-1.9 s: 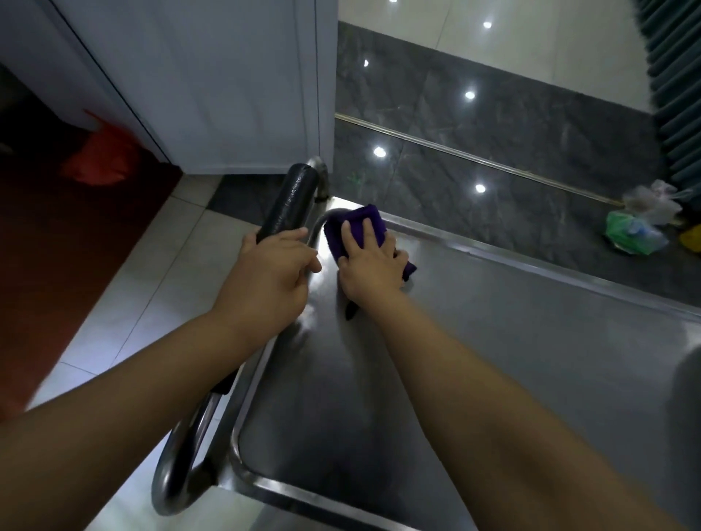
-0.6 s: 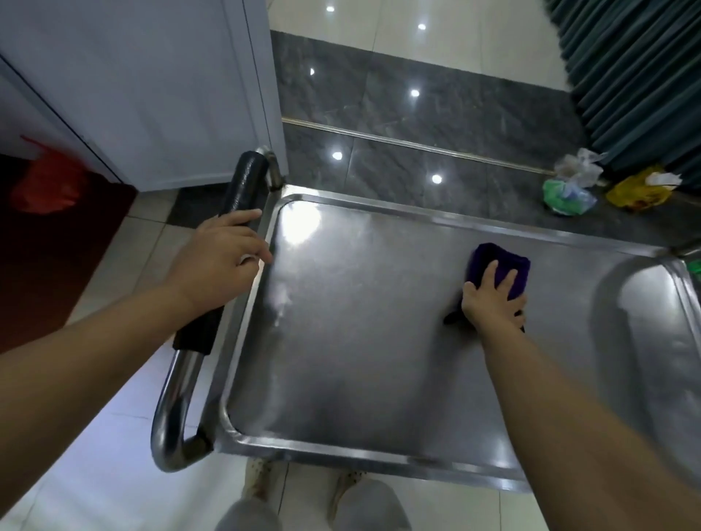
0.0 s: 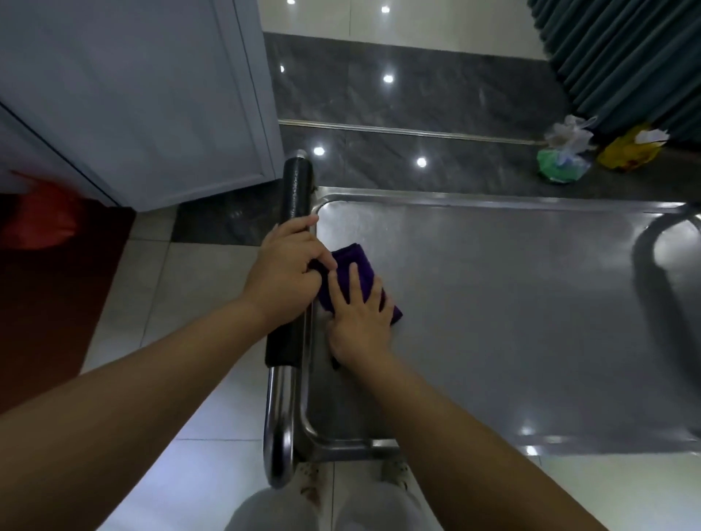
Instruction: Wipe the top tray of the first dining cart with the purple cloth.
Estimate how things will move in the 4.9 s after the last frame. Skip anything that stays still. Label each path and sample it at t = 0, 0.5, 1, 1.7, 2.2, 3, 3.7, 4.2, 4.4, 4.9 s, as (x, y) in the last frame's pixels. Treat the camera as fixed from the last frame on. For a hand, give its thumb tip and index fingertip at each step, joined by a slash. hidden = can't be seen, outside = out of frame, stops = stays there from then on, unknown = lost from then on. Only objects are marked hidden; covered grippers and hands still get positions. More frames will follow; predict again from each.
purple cloth: (353, 281) (391, 290) (519, 285) (460, 327) (344, 361) (559, 350) (511, 399) (351, 416) (347, 431) (412, 449)
left hand: (313, 269)/(338, 266) (316, 268)/(336, 271) (335, 275)/(328, 283) (327, 264)/(331, 273) (328, 281)/(322, 279) (327, 409)/(328, 412) (322, 402)/(326, 405) (318, 396)/(327, 404) (321, 395)/(327, 399) (338, 450)/(339, 426)
right hand: (323, 308)/(335, 266) (376, 315)/(380, 278) (500, 301)/(513, 271) (434, 336)/(456, 306) (326, 392)/(331, 348) (546, 366)/(555, 331) (489, 415)/(508, 378) (322, 447)/(332, 399) (314, 464)/(320, 418) (404, 489)/(402, 442)

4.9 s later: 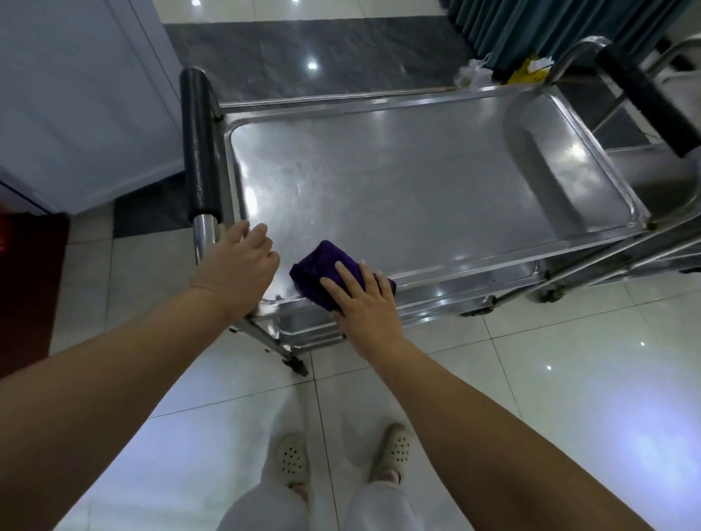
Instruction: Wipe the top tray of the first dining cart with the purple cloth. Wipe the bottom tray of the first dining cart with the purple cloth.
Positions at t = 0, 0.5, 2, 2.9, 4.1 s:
purple cloth: (332, 276) (376, 268) (334, 282) (535, 238) (624, 251)
left hand: (260, 266)/(261, 258) (256, 329)/(263, 314) (334, 344)/(325, 309) (520, 284)/(530, 252) (513, 283)/(524, 266)
right hand: (332, 307)/(323, 273) (374, 301)/(369, 272) (345, 295)/(331, 271) (537, 256)/(539, 230) (605, 255)/(635, 251)

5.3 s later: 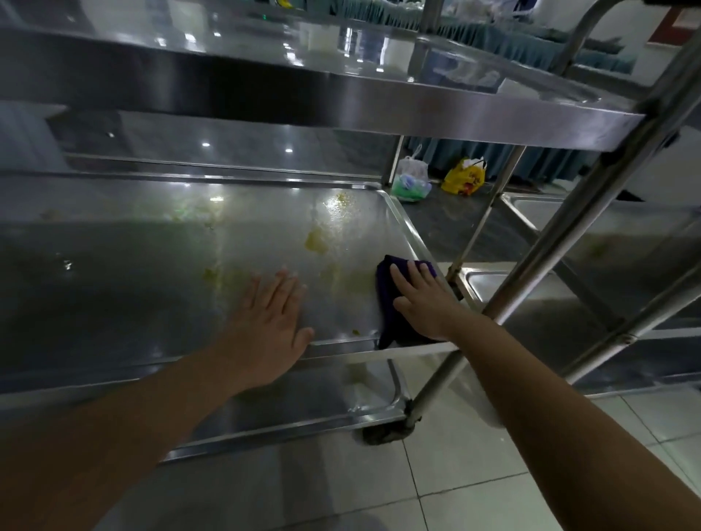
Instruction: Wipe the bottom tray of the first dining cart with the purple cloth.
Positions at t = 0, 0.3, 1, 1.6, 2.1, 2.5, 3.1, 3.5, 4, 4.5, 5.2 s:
purple cloth: (407, 296) (393, 256) (371, 253) (373, 314) (356, 247) (341, 234) (326, 305) (310, 320) (296, 239) (268, 241) (213, 314)
left hand: (311, 325)/(301, 275) (307, 331)/(293, 303) (308, 326)/(299, 275) (305, 335)/(300, 283) (306, 329)/(294, 276) (306, 329)/(290, 279) (249, 326)/(249, 293) (124, 330)/(110, 311) (139, 331)/(126, 301) (130, 331)/(128, 292) (114, 327)/(119, 306)
right hand: (394, 307)/(391, 291) (383, 256)/(382, 237) (382, 262)/(348, 218) (374, 338)/(342, 321) (345, 246)/(327, 232) (329, 235)/(314, 220) (313, 320)/(284, 302) (307, 339)/(274, 325) (282, 232)/(268, 220) (255, 241)/(233, 228) (207, 326)/(164, 312)

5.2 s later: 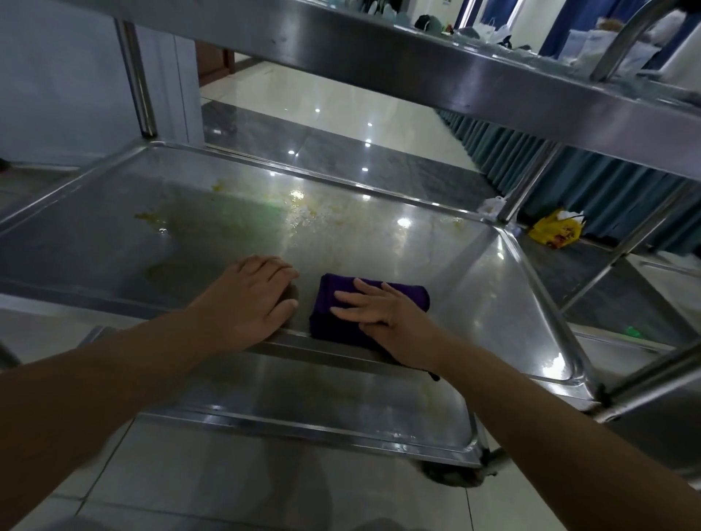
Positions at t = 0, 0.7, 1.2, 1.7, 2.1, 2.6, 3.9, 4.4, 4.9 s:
purple cloth: (370, 310) (364, 232) (332, 279) (310, 287) (306, 223) (267, 242) (251, 214) (187, 266) (203, 238)
left hand: (294, 300)/(286, 283) (282, 296)/(284, 274) (264, 277)/(258, 274) (117, 248)/(118, 226) (93, 259)/(128, 211) (93, 286)/(137, 218) (80, 292)/(130, 220) (93, 309)/(129, 222) (88, 295)/(121, 215)
right hand: (360, 319)/(331, 297) (357, 227)/(342, 212) (316, 286)/(290, 266) (302, 296)/(268, 274) (300, 218)/(289, 203) (258, 249)/(233, 225) (245, 217)/(228, 193) (186, 286)/(139, 259) (198, 250)/(165, 226)

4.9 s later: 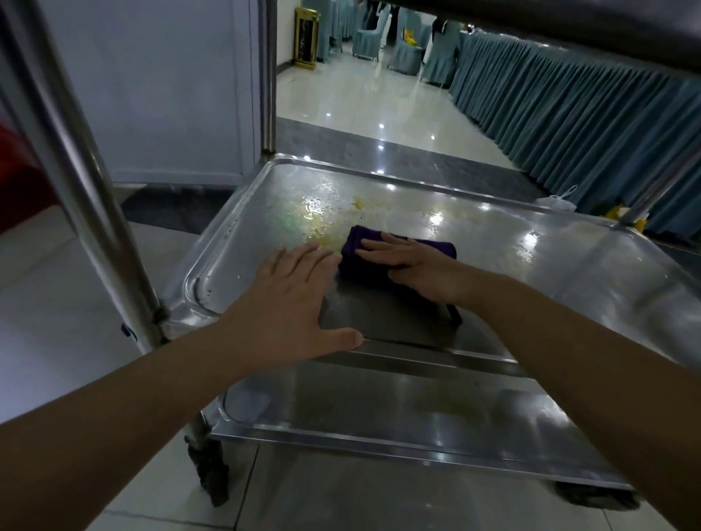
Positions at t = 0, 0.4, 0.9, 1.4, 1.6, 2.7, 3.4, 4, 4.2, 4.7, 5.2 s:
purple cloth: (398, 261) (369, 220) (372, 270) (349, 273) (340, 230) (280, 284) (287, 197) (261, 240) (250, 267) (369, 301) (474, 320)
left hand: (363, 333)/(342, 242) (361, 345)/(341, 238) (358, 365)/(335, 229) (246, 332)/(232, 308) (231, 313)/(223, 299) (235, 333)/(215, 316) (234, 320)/(215, 310) (233, 324)/(217, 311) (233, 327)/(211, 312) (236, 328)/(222, 305) (238, 328)/(223, 307)
right hand: (391, 274)/(356, 249) (368, 221)/(343, 200) (354, 280)/(318, 252) (346, 285)/(307, 265) (336, 235)/(306, 218) (271, 301)/(225, 277) (284, 199)/(266, 178) (252, 252)/(217, 227) (236, 283)/(196, 259) (362, 317)/(322, 302) (466, 327)/(433, 299)

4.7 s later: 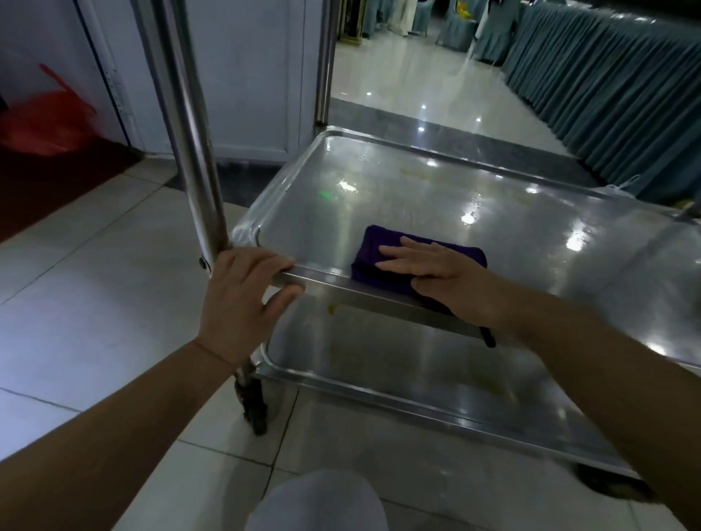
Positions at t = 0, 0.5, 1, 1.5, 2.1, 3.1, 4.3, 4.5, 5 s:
purple cloth: (418, 265) (520, 290) (325, 223) (371, 217) (534, 248) (324, 186) (596, 245) (662, 259) (650, 272)
left hand: (298, 280)/(286, 259) (301, 279)/(286, 262) (296, 276)/(285, 259) (299, 276)/(285, 258) (304, 274)/(295, 255) (311, 254)/(295, 256) (536, 288)/(483, 239) (528, 284)/(486, 238) (521, 285)/(486, 237)
right hand: (410, 280)/(376, 262) (510, 298)/(481, 267) (309, 227)/(294, 197) (352, 222)/(346, 205) (511, 242)/(509, 221) (309, 185)/(304, 163) (586, 250)/(569, 236) (659, 268)/(639, 253) (631, 273)/(624, 246)

